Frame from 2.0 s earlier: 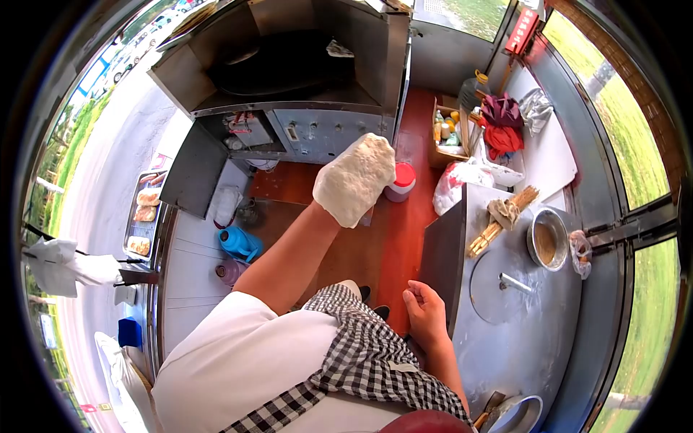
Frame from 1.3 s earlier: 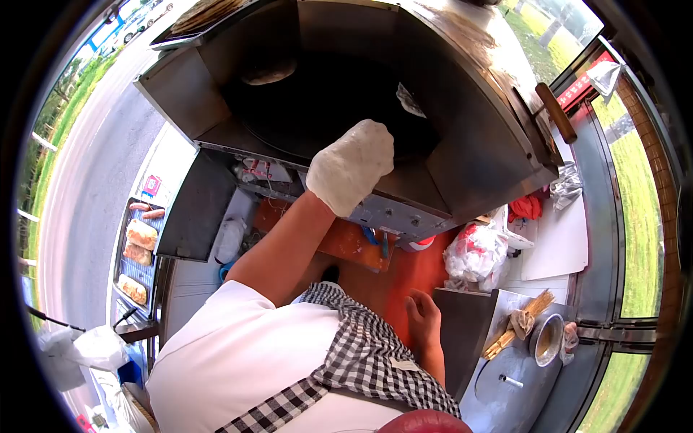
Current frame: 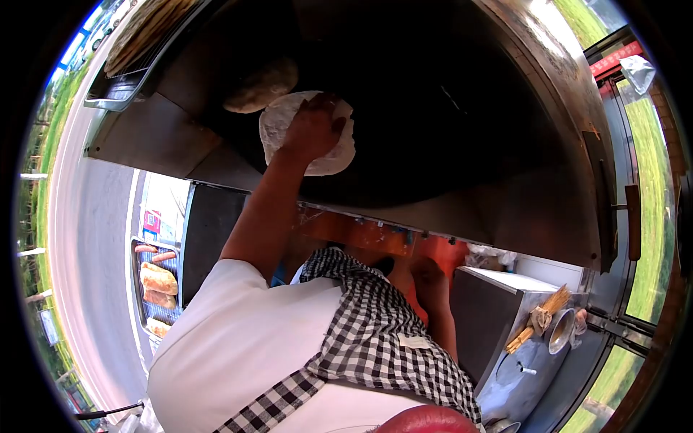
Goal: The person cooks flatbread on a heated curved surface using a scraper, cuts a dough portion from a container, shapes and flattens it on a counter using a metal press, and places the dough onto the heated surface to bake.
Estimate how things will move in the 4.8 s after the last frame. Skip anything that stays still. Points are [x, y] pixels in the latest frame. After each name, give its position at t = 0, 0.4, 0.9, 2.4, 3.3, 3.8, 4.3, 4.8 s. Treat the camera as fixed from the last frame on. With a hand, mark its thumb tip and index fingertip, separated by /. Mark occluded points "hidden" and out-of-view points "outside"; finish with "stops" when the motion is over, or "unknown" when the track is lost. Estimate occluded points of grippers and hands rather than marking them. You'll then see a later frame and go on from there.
pale round flatbread dough: [306, 133] [310, 132] [321, 136] [344, 142] [362, 144] [397, 137] stops
lightly browned flatbread: [261, 86] [261, 86] [261, 86] [261, 86] [261, 86] [261, 86] [283, 123] [292, 131]
left hand: [338, 121]/[334, 98] [360, 153]/[352, 121] [377, 150]/[362, 112] [350, 212]/[343, 163] [346, 209]/[334, 158] [350, 151]/[332, 113] [289, 127]/[283, 106] [297, 98]/[294, 82]

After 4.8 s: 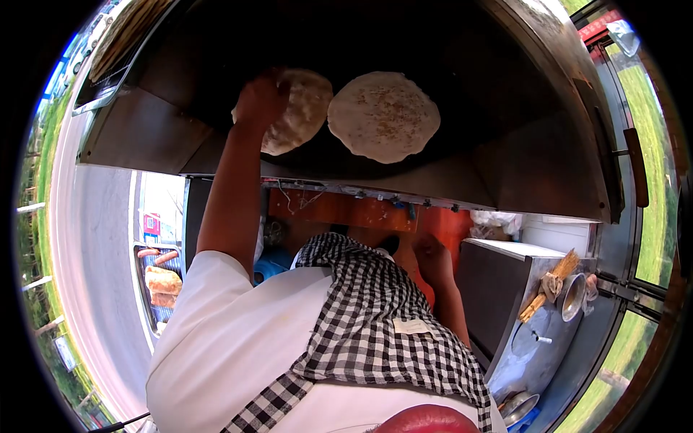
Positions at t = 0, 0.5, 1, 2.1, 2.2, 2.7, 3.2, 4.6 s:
lightly browned flatbread: [284, 111] [302, 113] stops
metal scraper with wooden handle: hidden hidden [510, 406] [510, 406] [510, 406] [510, 406] [510, 406] [541, 353]
left hand: [286, 80]/[282, 67] [282, 71]/[285, 57] [297, 73]/[301, 60] [485, 232]/[496, 219] [486, 248]/[496, 237] [460, 315]/[471, 306] [497, 355]/[506, 347] [370, 314]/[370, 299]
right hand: [415, 245]/[417, 241] [415, 246]/[418, 239] [444, 253]/[446, 245] [508, 338]/[508, 335] [504, 349]/[503, 346] [500, 388]/[500, 386] [508, 409]/[509, 412] [532, 361]/[534, 356]

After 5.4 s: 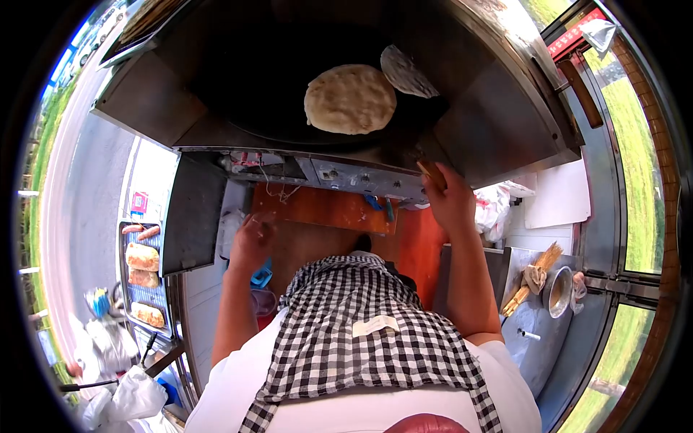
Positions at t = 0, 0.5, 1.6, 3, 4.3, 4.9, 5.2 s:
lightly browned flatbread: [350, 100] [350, 100] [378, 68] [387, 66] [336, 53] stops
metal scraper with wooden handle: [421, 166] [405, 133] [402, 123] [395, 96] [372, 154] [338, 156] [336, 156]
left hand: [272, 229]/[270, 214] [284, 197]/[283, 179] [352, 79]/[353, 77] [364, 80]/[374, 75] [231, 136]/[228, 121] [204, 157]/[200, 142] [213, 148]/[208, 130]
right hand: [426, 179]/[438, 166] [408, 147]/[418, 137] [401, 132]/[412, 129] [394, 104]/[406, 103] [373, 172]/[385, 158] [338, 172]/[350, 158] [336, 176]/[351, 163]

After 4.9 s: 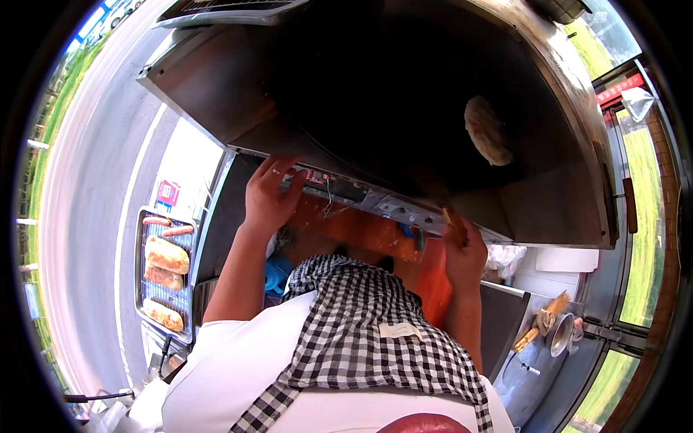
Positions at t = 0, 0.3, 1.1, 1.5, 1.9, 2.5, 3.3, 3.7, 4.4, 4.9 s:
metal scraper with wooden handle: [446, 210] [442, 209] [406, 207] [409, 198] [436, 204] [439, 205] [457, 214] [460, 218] [458, 212] [464, 220]
left hand: [299, 174]/[299, 157] [317, 169]/[317, 146] [353, 175]/[361, 122] [364, 182]/[371, 129] [348, 187]/[350, 150] [358, 193]/[358, 161] [344, 204]/[345, 175] [347, 205]/[349, 176] [345, 201]/[343, 170] [359, 199]/[362, 170]
right hand: [446, 227]/[456, 215] [442, 231]/[455, 219] [414, 233]/[421, 215] [416, 224]/[421, 208] [442, 225]/[435, 219] [456, 229]/[433, 229] [456, 232]/[459, 226] [457, 236]/[463, 227] [456, 230]/[463, 222] [464, 238]/[470, 230]

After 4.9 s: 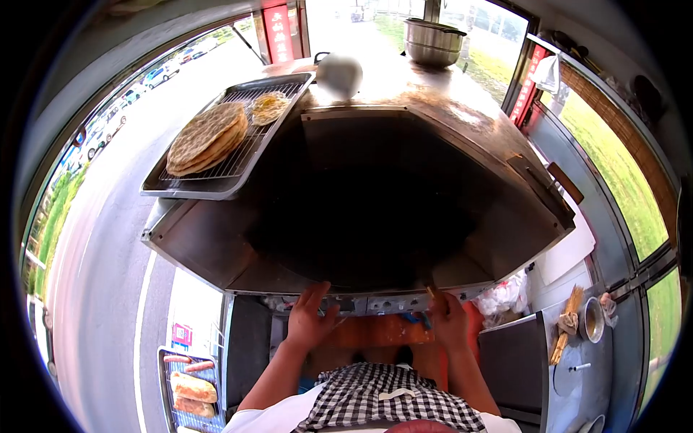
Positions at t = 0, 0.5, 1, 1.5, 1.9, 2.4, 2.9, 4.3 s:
metal scraper with wooden handle: [430, 289] [462, 300] [542, 332] [563, 359] [560, 373] [566, 370] [563, 366] [561, 366]
left hand: [334, 308]/[328, 285] [374, 312]/[373, 288] [460, 330]/[467, 310] [500, 341]/[511, 323] [491, 335]/[502, 317] [478, 335]/[487, 315] [485, 340]/[494, 321] [530, 417]/[546, 407]
right hand: [435, 304]/[440, 294] [463, 318]/[468, 310] [539, 346]/[540, 342] [558, 367]/[555, 370] [556, 375]/[551, 379] [561, 370]/[559, 375] [555, 369]/[558, 376] outside

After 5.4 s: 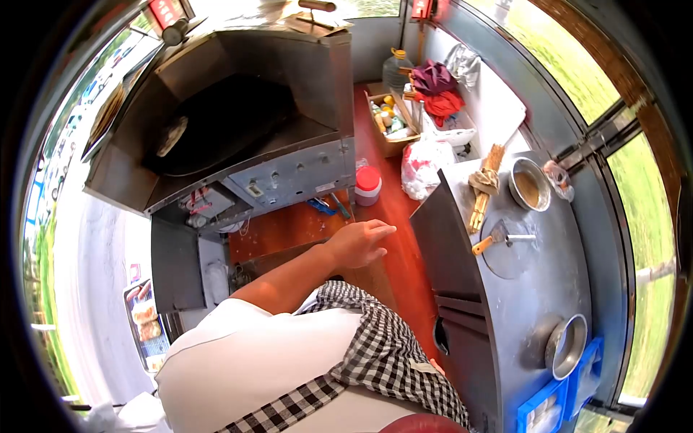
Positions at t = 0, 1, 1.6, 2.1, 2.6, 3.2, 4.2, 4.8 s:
metal scraper with wooden handle: [491, 239] [491, 239] [491, 239] [491, 239] [491, 239] [491, 239] hidden [393, 194]
left hand: [383, 253]/[394, 230] [310, 247]/[311, 223] [326, 267]/[328, 243] [332, 275]/[334, 253] [338, 279]/[343, 257] [324, 273]/[325, 251] [246, 268]/[239, 250] [255, 268]/[247, 253]
right hand: [430, 359]/[426, 362] [433, 319]/[431, 321] [489, 306]/[487, 305] [505, 305]/[505, 302] [506, 294]/[511, 295] [485, 251]/[499, 253] [432, 214]/[439, 216] [390, 209]/[394, 212]

